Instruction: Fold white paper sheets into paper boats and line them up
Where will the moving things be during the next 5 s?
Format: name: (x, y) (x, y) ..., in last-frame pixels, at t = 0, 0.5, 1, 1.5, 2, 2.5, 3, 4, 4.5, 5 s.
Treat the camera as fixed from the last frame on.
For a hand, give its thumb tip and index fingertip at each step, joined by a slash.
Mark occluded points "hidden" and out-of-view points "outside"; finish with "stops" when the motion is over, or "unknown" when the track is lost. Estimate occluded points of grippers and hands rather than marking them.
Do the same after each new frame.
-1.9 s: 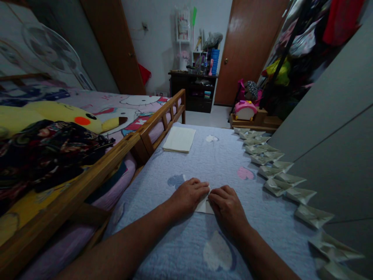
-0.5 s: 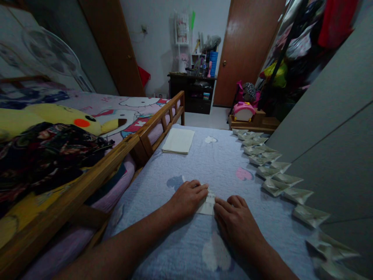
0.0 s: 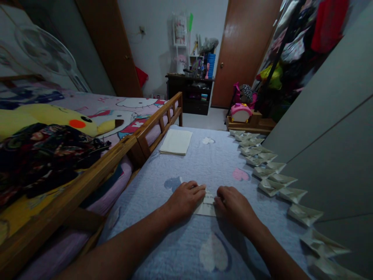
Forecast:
white printed paper sheet, partly folded: (205, 204) (203, 203) (203, 203) (201, 195) (199, 187) (203, 192) stops
left hand: (200, 199)/(205, 196) (199, 193)/(206, 186) (201, 187)/(202, 194) (198, 180)/(194, 179) (196, 180)/(196, 180) (197, 189)/(201, 189) (193, 192)/(198, 193) (195, 193)/(197, 195) stops
right hand: (218, 199)/(218, 200) (213, 198)/(213, 200) (212, 190)/(212, 194) (225, 181)/(224, 176) (203, 202)/(198, 189) (207, 200)/(202, 194) (203, 199)/(199, 203) (208, 195)/(209, 187) stops

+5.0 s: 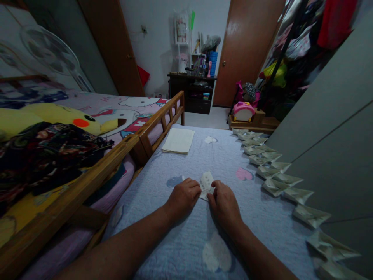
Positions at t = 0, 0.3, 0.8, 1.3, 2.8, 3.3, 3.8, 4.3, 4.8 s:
right hand: (211, 194)/(209, 187) (208, 193)/(202, 193) (210, 193)/(203, 189) (211, 188)/(209, 190) (203, 194)/(199, 187) (217, 200)/(209, 181) (216, 191)/(215, 176) (212, 194)/(212, 177) (211, 192)/(215, 170)

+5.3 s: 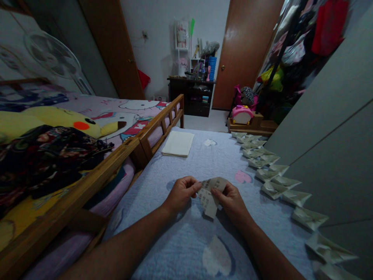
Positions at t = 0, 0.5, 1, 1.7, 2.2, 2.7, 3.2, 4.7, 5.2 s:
white printed paper sheet, partly folded: (210, 194) (207, 201) (209, 203) (208, 199) (208, 202) (208, 201) stops
left hand: (204, 184)/(199, 190) (206, 183)/(201, 188) (213, 184)/(209, 190) (207, 179)/(203, 186) (210, 185)/(209, 186) (205, 205)/(207, 201) (207, 218)/(209, 199) (205, 209)/(208, 199) (204, 213)/(208, 199)
right hand: (211, 189)/(210, 185) (217, 188)/(216, 195) (213, 190)/(215, 199) (219, 198)/(224, 206) (217, 202)/(213, 201) (220, 212)/(209, 200) (221, 212)/(209, 203) (221, 204)/(217, 208) (221, 204)/(217, 208)

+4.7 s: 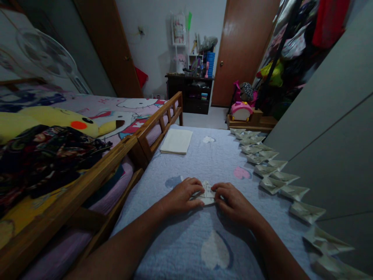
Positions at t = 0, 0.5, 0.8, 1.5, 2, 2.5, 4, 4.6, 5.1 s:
white printed paper sheet, partly folded: (207, 194) (207, 195) (207, 196) (207, 196) (206, 197) (205, 196) (206, 197) (206, 194) (210, 182)
left hand: (203, 205)/(207, 195) (202, 209)/(206, 195) (196, 201)/(205, 195) (202, 194)/(200, 198) (197, 192)/(197, 193) (194, 191)/(198, 187) (189, 194)/(191, 184) (200, 196)/(205, 175) (208, 185)/(203, 182)
right hand: (219, 200)/(215, 204) (219, 200)/(216, 204) (215, 205)/(214, 200) (215, 194)/(214, 199) (216, 192)/(216, 195) (218, 192)/(216, 189) (227, 194)/(219, 178) (216, 194)/(216, 193) (209, 188)/(208, 180)

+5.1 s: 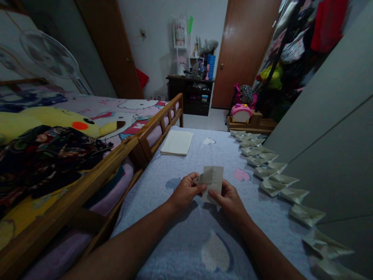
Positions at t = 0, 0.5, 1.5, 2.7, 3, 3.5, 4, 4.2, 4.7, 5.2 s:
white printed paper sheet, partly folded: (210, 184) (211, 187) (209, 192) (208, 191) (207, 191) (207, 191) (208, 191) (209, 191) (208, 189) (205, 191)
left hand: (209, 186)/(203, 184) (203, 192)/(209, 188) (199, 197)/(197, 200) (196, 192)/(194, 195) (196, 193)/(194, 196) (196, 192)/(194, 195) (197, 193)/(200, 188) (204, 199)/(205, 198) (200, 206)/(205, 199) (195, 210)/(196, 209)
right hand: (209, 190)/(209, 182) (222, 191)/(218, 192) (222, 194)/(220, 198) (220, 189)/(223, 194) (220, 189)/(223, 193) (221, 189)/(224, 193) (222, 188)/(224, 188) (220, 190)/(218, 193) (208, 192)/(215, 192) (214, 192)/(219, 191)

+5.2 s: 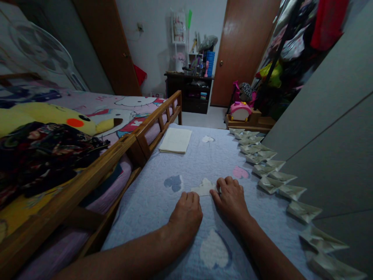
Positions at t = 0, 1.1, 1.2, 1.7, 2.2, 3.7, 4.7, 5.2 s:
white printed paper sheet, partly folded: (204, 188) (206, 189) (206, 189) (207, 186) (210, 178) (212, 182) (216, 181) (214, 186)
left hand: (194, 208)/(195, 206) (204, 198)/(205, 186) (206, 201)/(206, 187) (205, 192)/(208, 186) (207, 188)/(203, 179) (208, 191)/(211, 185) (206, 197)/(213, 174) (209, 200)/(215, 176)
right hand: (213, 190)/(217, 189) (213, 197)/(209, 191) (211, 196)/(209, 191) (210, 192)/(209, 192) (216, 183)/(214, 188) (210, 184)/(212, 179) (212, 186)/(212, 185) (213, 190)/(212, 186)

